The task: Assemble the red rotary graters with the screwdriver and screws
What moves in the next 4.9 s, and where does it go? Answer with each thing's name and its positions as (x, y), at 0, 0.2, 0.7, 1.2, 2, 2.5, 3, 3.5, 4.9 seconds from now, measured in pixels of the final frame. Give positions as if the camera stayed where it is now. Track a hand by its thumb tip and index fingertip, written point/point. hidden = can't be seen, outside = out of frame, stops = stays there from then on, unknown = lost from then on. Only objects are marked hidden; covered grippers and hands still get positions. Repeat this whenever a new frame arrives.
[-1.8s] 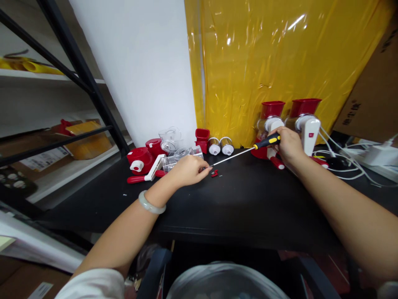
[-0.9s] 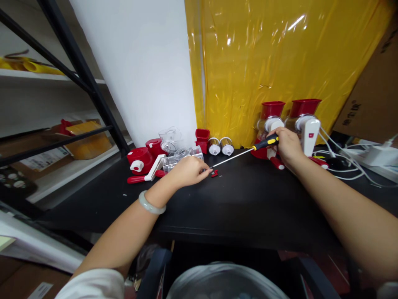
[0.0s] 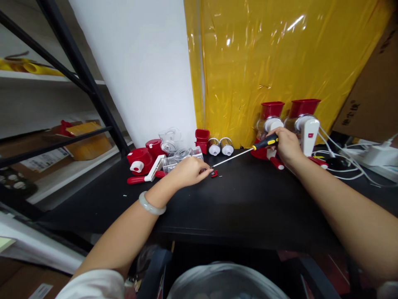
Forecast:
black and yellow screwdriver: (254, 147) (256, 146) (258, 141) (262, 138) (260, 138) (259, 138) (260, 138) (259, 139) (249, 139)
clear plastic grater housing: (192, 154) (192, 154) (193, 159) (199, 156) (205, 157) (205, 158) (205, 158) (206, 159) (200, 160)
left hand: (213, 172)/(209, 175) (215, 172)/(206, 159) (197, 166)/(190, 144) (201, 164)/(197, 143) (205, 166)/(201, 145) (206, 167)/(202, 146) (207, 166)/(202, 145) (209, 167)/(203, 146) (201, 167)/(198, 147)
right hand: (275, 134)/(268, 137) (277, 134)/(270, 135) (280, 134)/(274, 133) (286, 132)/(281, 131) (285, 132)/(281, 131) (283, 133)/(278, 131) (283, 133)/(278, 131) (282, 132)/(277, 132) (268, 131)/(269, 134)

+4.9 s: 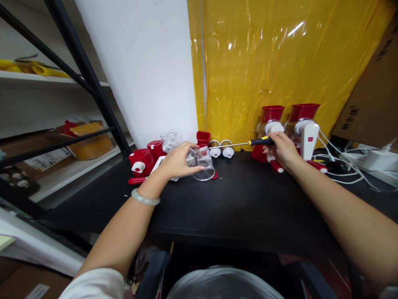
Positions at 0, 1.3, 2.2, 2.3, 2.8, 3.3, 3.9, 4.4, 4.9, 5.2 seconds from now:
right hand: (269, 134)/(270, 137) (265, 137)/(264, 143) (265, 139)/(264, 144) (265, 138)/(264, 144) (267, 143)/(260, 142) (264, 137)/(262, 144) (267, 140)/(261, 144) (267, 142)/(259, 143) (265, 138)/(263, 145) (267, 138)/(261, 144)

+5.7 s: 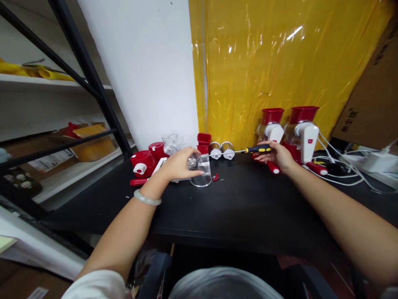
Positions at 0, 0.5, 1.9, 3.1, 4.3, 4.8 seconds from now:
right hand: (267, 146)/(260, 145) (270, 141)/(260, 146) (265, 140)/(262, 149) (266, 138)/(264, 149) (270, 135)/(269, 147) (270, 139)/(265, 139)

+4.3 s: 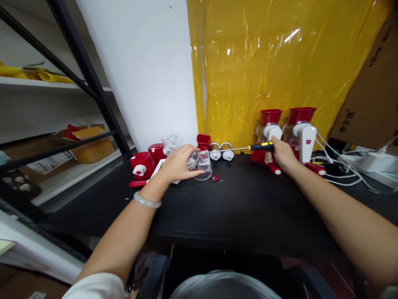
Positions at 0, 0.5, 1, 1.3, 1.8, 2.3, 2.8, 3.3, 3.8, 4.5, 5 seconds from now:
right hand: (269, 136)/(269, 148) (269, 140)/(264, 140) (270, 138)/(264, 142) (268, 143)/(262, 139) (271, 137)/(263, 142) (265, 139)/(264, 142) (269, 145)/(266, 140) (267, 136)/(264, 143) (268, 143)/(265, 141) (267, 144)/(264, 141) (266, 137)/(263, 144)

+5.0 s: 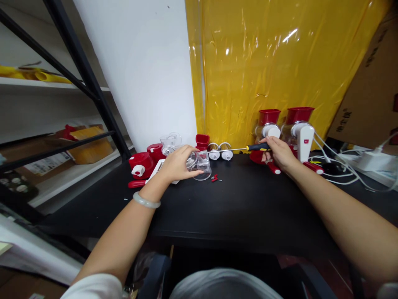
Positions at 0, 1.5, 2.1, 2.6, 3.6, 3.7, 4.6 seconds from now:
black and yellow screwdriver: (248, 148) (251, 147) (259, 147) (254, 151) hidden hidden (256, 151)
clear plastic grater housing: (200, 164) (205, 166) (214, 168) (210, 171) stops
left hand: (202, 172)/(199, 153) (206, 172)/(204, 151) (216, 174)/(214, 151) (211, 173)/(210, 152) (211, 171)/(208, 155) (210, 171)/(208, 155) (207, 171)/(208, 155)
right hand: (264, 137)/(262, 143) (269, 136)/(266, 141) (280, 136)/(282, 139) (278, 145)/(273, 143) unknown

